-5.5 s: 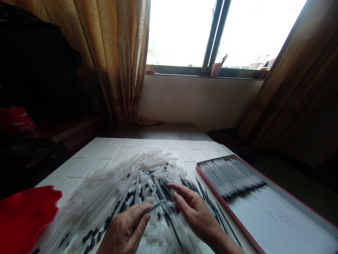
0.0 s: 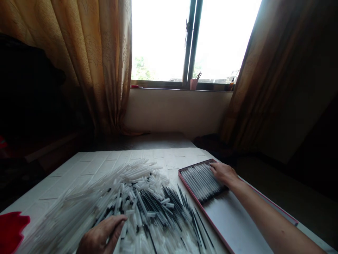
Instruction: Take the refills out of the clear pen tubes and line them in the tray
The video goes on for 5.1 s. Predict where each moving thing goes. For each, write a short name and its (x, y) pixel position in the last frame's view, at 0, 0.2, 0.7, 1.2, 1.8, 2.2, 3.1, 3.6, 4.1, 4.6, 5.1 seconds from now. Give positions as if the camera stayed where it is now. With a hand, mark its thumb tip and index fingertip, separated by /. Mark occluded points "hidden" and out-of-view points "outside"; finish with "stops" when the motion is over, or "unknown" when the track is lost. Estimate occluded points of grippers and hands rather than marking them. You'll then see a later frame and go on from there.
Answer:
thin black pen refill: hidden hidden hidden hidden hidden hidden (132, 221) (124, 228) (116, 226) (107, 216) (113, 221)
left hand: (122, 229)/(125, 219) (116, 222)/(120, 212) (90, 206)/(98, 197) (111, 218)/(119, 210) (124, 234)/(128, 233) (123, 236)/(126, 237) (124, 230)/(127, 219) (126, 231)/(127, 233) (113, 216)/(116, 223) (113, 219)/(118, 222) (115, 224)/(125, 214)
right hand: (208, 168)/(209, 166) (198, 163)/(197, 164) (154, 204)/(154, 212) (156, 213)/(154, 221) (158, 217)/(160, 217) (162, 214)/(160, 219) (142, 230)/(139, 235) (135, 251)/outside outside (144, 234)/(141, 245) (162, 211)/(157, 214)

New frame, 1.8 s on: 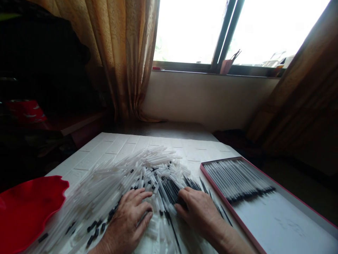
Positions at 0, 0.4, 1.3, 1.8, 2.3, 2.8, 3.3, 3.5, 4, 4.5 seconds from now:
thin black pen refill: hidden hidden (157, 205) (150, 210) (144, 208) (136, 197) (140, 202) (139, 203) (134, 195) (135, 190)
left hand: (148, 214)/(151, 214) (146, 216)/(149, 217) (150, 212)/(152, 203) (153, 214)/(153, 216) (143, 200)/(143, 205) (143, 202)/(145, 204) (143, 206)/(150, 198) (145, 210)/(153, 196) (141, 198)/(145, 204) (139, 192)/(140, 204)
right hand: (180, 206)/(182, 206) (184, 203)/(182, 208) (167, 216)/(164, 219) (161, 234)/(159, 242) (159, 241)/(162, 253) (169, 220)/(165, 229) (185, 201)/(179, 203) (186, 198)/(181, 200) (191, 197)/(183, 191) (178, 202)/(174, 206)

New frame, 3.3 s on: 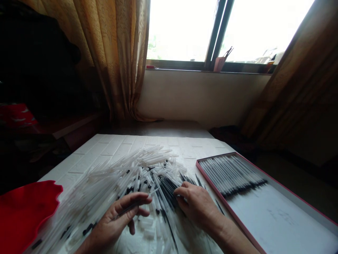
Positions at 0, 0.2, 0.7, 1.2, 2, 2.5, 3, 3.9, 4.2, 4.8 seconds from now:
thin black pen refill: (135, 202) (134, 203) (129, 195) (131, 190) (140, 195) (143, 198) (150, 207) (137, 191) (138, 193) (143, 199)
clear pen tube: hidden hidden hidden hidden hidden hidden (179, 176) (168, 183) (168, 184) (167, 192)
left hand: (138, 206)/(146, 197) (140, 209)/(149, 196) (136, 198)/(141, 203) (134, 193)/(136, 204) (140, 198)/(142, 201) (143, 203)/(144, 205) (149, 214)/(152, 214) (134, 198)/(136, 194) (135, 199)/(138, 196) (140, 204)/(145, 200)
right hand: (181, 198)/(175, 200) (182, 195)/(178, 197) (187, 194)/(179, 189) (174, 200)/(171, 203) (174, 207)/(170, 205) (169, 205)/(167, 204) (167, 185)/(169, 187) (182, 186)/(173, 184) (182, 185)/(174, 183) (183, 190)/(174, 189)

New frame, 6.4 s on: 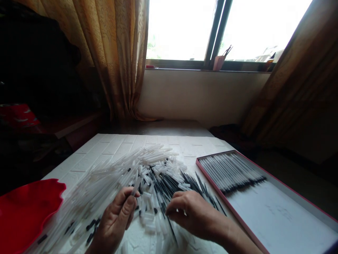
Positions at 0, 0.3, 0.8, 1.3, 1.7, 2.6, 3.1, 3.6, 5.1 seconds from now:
clear pen tube: (134, 193) (142, 199) (148, 207) (153, 210) (145, 203) (147, 202) (150, 205) (151, 207) (153, 210)
small black end plug: hidden hidden hidden hidden hidden hidden (165, 192) (165, 199) (164, 203)
left hand: (133, 197)/(137, 198) (144, 201)/(146, 201) (149, 212)/(158, 203) (151, 218)/(161, 205) (147, 209)/(153, 206) (146, 208)/(151, 201) (149, 211)/(153, 204) (151, 212)/(156, 207) (151, 216)/(157, 209)
right hand: (172, 215)/(165, 220) (167, 232)/(161, 226) (170, 220)/(170, 216) (166, 207)/(165, 201) (169, 199)/(163, 192) (155, 212)/(154, 210) (167, 196)/(164, 195) (167, 202)/(163, 201) (167, 200)/(162, 200)

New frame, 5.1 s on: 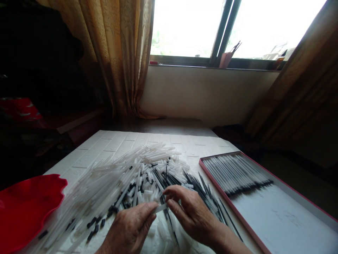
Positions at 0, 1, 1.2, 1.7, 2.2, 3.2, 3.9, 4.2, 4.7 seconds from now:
thin black pen refill: hidden hidden hidden hidden hidden hidden (157, 206) (154, 208) (127, 187)
clear pen tube: (156, 210) (155, 208) (154, 207) (158, 211) (156, 208) (144, 202) (158, 205) (154, 208) (127, 187)
small black end plug: (167, 203) (166, 200) (165, 201) (165, 203) (166, 205) (148, 191) (144, 210) hidden hidden
left hand: (154, 217)/(159, 210) (154, 215)/(159, 207) (153, 213)/(157, 206) (154, 218)/(161, 212) (153, 215)/(158, 209) (143, 204)/(145, 198) (146, 207)/(151, 209) (150, 212)/(155, 212) (131, 188)/(134, 185)
right hand: (170, 200)/(165, 200) (167, 203)/(163, 200) (169, 203)/(164, 204) (166, 202)/(179, 220) (170, 206)/(172, 211) (170, 200)/(172, 209) (170, 199)/(168, 207) (162, 209)/(157, 202) (142, 237)/(142, 232)

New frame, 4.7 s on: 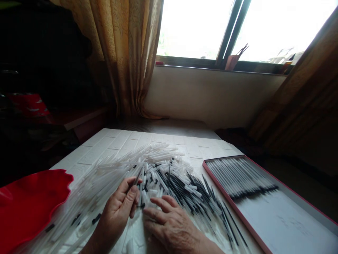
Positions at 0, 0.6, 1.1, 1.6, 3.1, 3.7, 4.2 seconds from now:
thin black pen refill: (133, 185) (141, 191) (148, 199) (144, 194) (157, 205) (159, 213) (159, 215)
clear pen tube: (133, 185) (141, 191) (148, 199) (144, 194) (157, 205) (159, 213) (159, 215)
clear pen cap: hidden hidden hidden (178, 203) (175, 195) (169, 210) (168, 212)
left hand: (138, 186)/(139, 183) (143, 192)/(145, 189) (151, 199)/(154, 202) (147, 195)/(148, 192) (157, 211)/(164, 207) (158, 218)/(163, 219) (159, 219)/(164, 222)
right hand: (146, 235)/(146, 230) (164, 215)/(162, 217) (160, 217)/(162, 219) (181, 206)/(179, 208) (171, 194)/(172, 197) (172, 212)/(170, 221) (171, 214)/(170, 225)

